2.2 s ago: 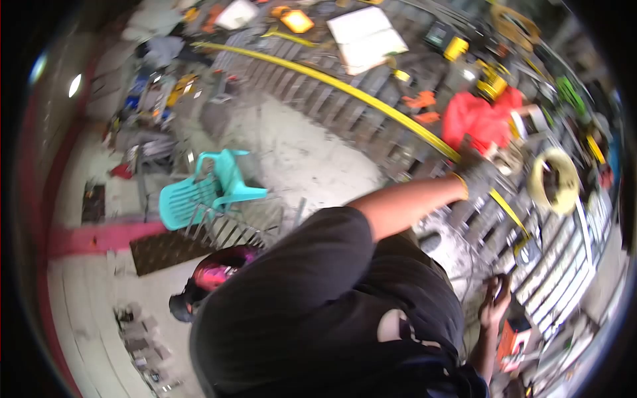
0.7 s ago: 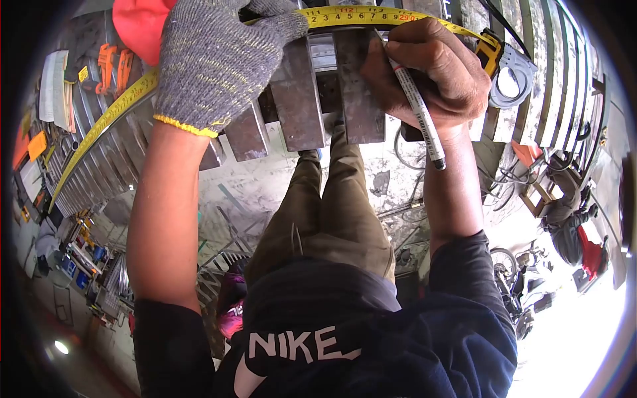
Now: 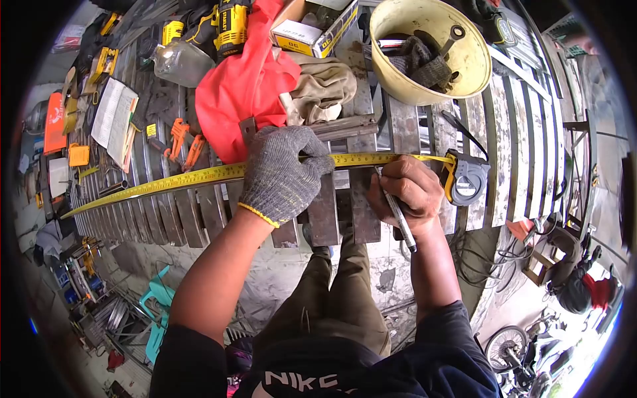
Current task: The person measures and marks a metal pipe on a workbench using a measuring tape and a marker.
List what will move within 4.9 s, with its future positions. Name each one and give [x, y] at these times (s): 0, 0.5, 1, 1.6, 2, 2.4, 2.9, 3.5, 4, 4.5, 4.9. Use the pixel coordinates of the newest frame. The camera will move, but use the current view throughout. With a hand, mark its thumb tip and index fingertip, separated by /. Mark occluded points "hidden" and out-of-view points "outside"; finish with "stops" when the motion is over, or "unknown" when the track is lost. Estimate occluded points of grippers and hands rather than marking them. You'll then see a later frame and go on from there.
yellow and grey tape measure: [466, 179] [466, 180] [467, 180] [467, 181] [466, 183] [465, 186] [462, 192] [459, 198] [467, 184] [510, 220] [537, 324]
white and red marker pen: [396, 211] [394, 210] [393, 210] [397, 211] [396, 214] [395, 214] [396, 221] [391, 217] [449, 239] [478, 220] hidden
grey knit work glove: [284, 173] [284, 172] [285, 173] [284, 172] [285, 171] [284, 172] [283, 171] [284, 173] [285, 166] [250, 186] [139, 223]
left hand: [325, 161]/[319, 155] [326, 163]/[318, 157] [327, 162]/[318, 155] [326, 161]/[318, 155] [326, 159]/[319, 154] [329, 161]/[319, 153] [328, 161]/[321, 154] [328, 160]/[321, 151] [328, 159]/[318, 152] [299, 172]/[277, 168] [163, 220]/[153, 210]
right hand: [378, 178]/[387, 185] [375, 179]/[386, 186] [373, 181]/[385, 184] [376, 181]/[390, 189] [378, 178]/[390, 188] [376, 180]/[389, 189] [380, 185]/[392, 196] [377, 185]/[388, 193] [454, 189]/[461, 194] [481, 209]/[503, 187] [519, 235]/[540, 216]

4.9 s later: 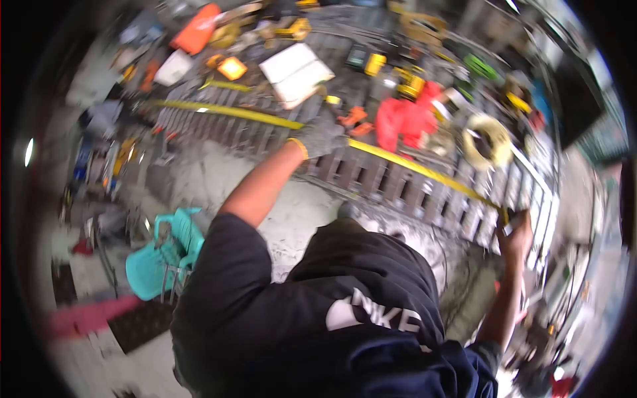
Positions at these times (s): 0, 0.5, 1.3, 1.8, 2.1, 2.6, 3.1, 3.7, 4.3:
yellow and grey tape measure: [509, 219] [444, 213] [408, 196] [411, 193] [413, 186] [490, 232] [531, 198] [491, 232] hidden
grey knit work glove: [320, 136] [267, 129] [266, 129] [251, 124] [318, 148] [350, 152] [320, 219] [237, 231] [196, 241]
left hand: [343, 145]/[335, 137] [288, 131]/[282, 127] [284, 129]/[279, 131] [273, 113]/[265, 119] [350, 154]/[350, 140] [380, 158]/[381, 143] [353, 219]/[353, 200] [253, 223]/[248, 208] [203, 230]/[202, 226]
right hand: [504, 218]/[513, 210] [460, 216]/[477, 212] [429, 208]/[443, 201] [423, 208]/[442, 199] [407, 191]/[429, 185] [477, 235]/[505, 224] [521, 186]/[534, 196] [399, 143]/[409, 125] [243, 148]/[232, 138]

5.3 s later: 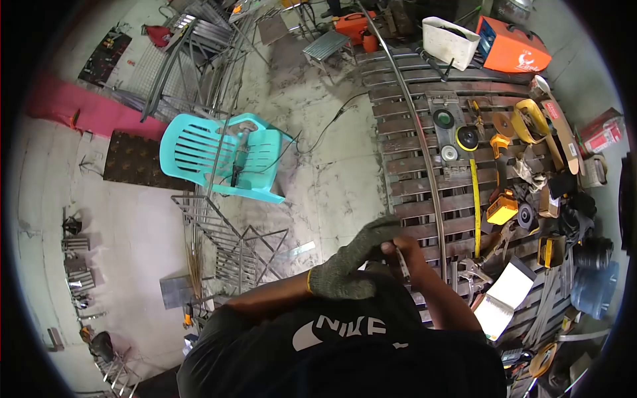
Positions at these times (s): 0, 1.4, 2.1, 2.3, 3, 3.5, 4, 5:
white and red marker pen: [402, 263] [274, 217] [324, 302] [346, 272] [335, 253] [353, 301] [411, 328] [475, 350]
grey knit work glove: [348, 267] [243, 200] [269, 157] [312, 157] [330, 180] [311, 198] [384, 258] [504, 309]
left hand: [376, 293]/[396, 230] [221, 225]/[247, 190] [221, 199]/[256, 218] [294, 199]/[339, 196] [333, 226]/[379, 207] [321, 244]/[349, 246] [345, 234]/[367, 248] [473, 203]/[476, 200]
right hand: [377, 251]/[377, 249] [264, 207]/[269, 191] [337, 267]/[324, 254] [357, 251]/[360, 243] [342, 244]/[359, 234] [358, 281]/[372, 274] [418, 327]/[422, 323] [469, 352]/[476, 360]

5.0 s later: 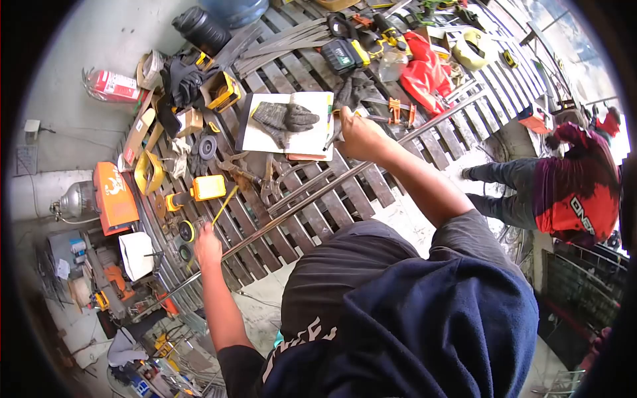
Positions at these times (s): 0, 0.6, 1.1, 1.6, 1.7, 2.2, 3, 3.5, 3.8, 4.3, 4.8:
white and red marker pen: [333, 136] [412, 208] [468, 150] hidden hidden hidden [532, 121] [569, 111] [601, 107] [584, 65] hidden
long shiny metal pipe: [284, 217] [284, 217] [284, 217] [304, 208] [304, 205] [287, 213] [317, 212] [279, 212] [241, 243] [235, 232] [235, 216]
flexible yellow strip: [221, 211] [301, 268] [353, 249] [430, 156] [430, 161] [429, 182] [452, 144] [437, 137] [386, 186] [440, 220] [420, 201]
left hand: [211, 231]/[209, 227] [305, 282]/[307, 280] [360, 255]/[363, 256] [436, 166]/[430, 170] [439, 170]/[432, 174] [441, 192]/[432, 194] [464, 154]/[447, 142] [437, 141]/[426, 141] [393, 184]/[378, 195] [436, 221]/[428, 248] [420, 204]/[407, 227]
right hand: [338, 143]/[347, 121] [421, 214]/[417, 195] [474, 152]/[469, 140] [482, 108]/[476, 101] [480, 107]/[473, 99] [471, 103]/[461, 95] [534, 100]/[530, 102] [566, 76]/[574, 83] unknown

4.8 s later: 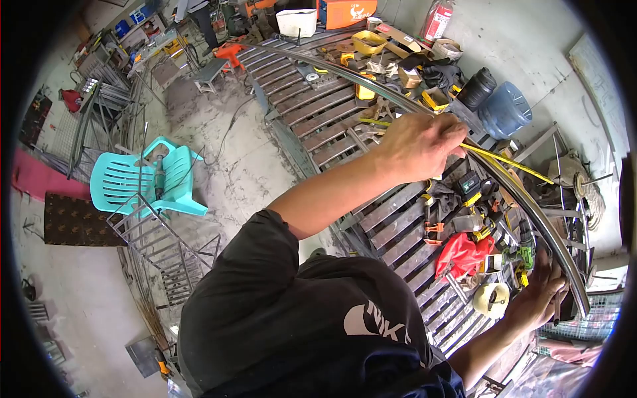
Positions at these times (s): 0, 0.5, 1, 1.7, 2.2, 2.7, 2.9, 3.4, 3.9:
white and red marker pen: [557, 302] [589, 275] [575, 275] [566, 290] [568, 335] hidden hidden hidden hidden
long shiny metal pipe: [383, 93] [404, 75] [377, 76] [398, 96] [455, 124] [458, 128] [466, 131] [465, 122] [472, 132]
flexible yellow strip: [464, 146] [482, 115] [454, 114] [470, 115] [471, 117] [573, 285] [589, 288] [591, 294] [584, 298]
left hand: [458, 152]/[460, 133] [475, 123]/[476, 104] [447, 119]/[450, 99] [451, 122]/[453, 99] [468, 182]/[473, 135] [548, 309]/[547, 307] [569, 311]/[564, 313] [584, 300]/[577, 304] [588, 305]/[582, 305]
right hand: [562, 282]/[558, 260] [594, 246]/[589, 216] [576, 242]/[574, 214] [558, 252]/[572, 251] [570, 307]/[575, 321] unknown

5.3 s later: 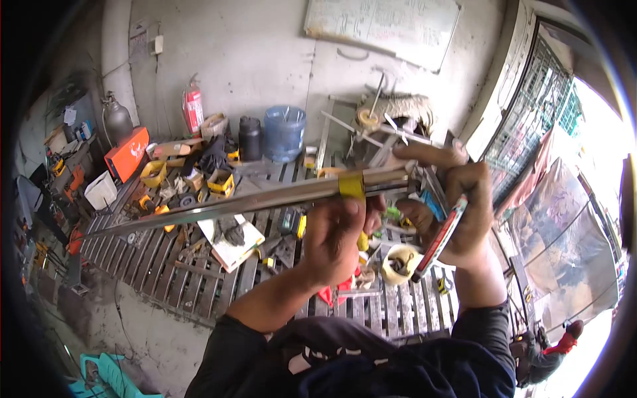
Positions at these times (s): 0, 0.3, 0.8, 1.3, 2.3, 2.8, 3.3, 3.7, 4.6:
white and red marker pen: [441, 237] [436, 224] [441, 223] [444, 216] [442, 212] [448, 213] [454, 215] [455, 212] [508, 209]
long shiny metal pipe: [204, 212] [186, 209] [195, 210] [215, 206] [209, 206] [206, 207] stops
flexible yellow strip: [351, 186] [354, 180] [358, 183] [357, 177] [360, 176] [361, 177] [361, 178] stops
left hand: [350, 206]/[373, 179] [352, 199]/[380, 186] [363, 198]/[379, 183] [362, 191]/[378, 188] [363, 196]/[381, 196] [365, 192]/[378, 203] [366, 199]/[385, 204] [366, 199]/[386, 208] [369, 199]/[388, 209]
right hand: [403, 198]/[450, 186] [394, 183]/[438, 175] [398, 188]/[441, 176] [396, 186]/[440, 171] [396, 186]/[431, 167] [397, 176]/[438, 167] [396, 179]/[439, 169] [395, 180]/[439, 167] [477, 186]/[457, 158]

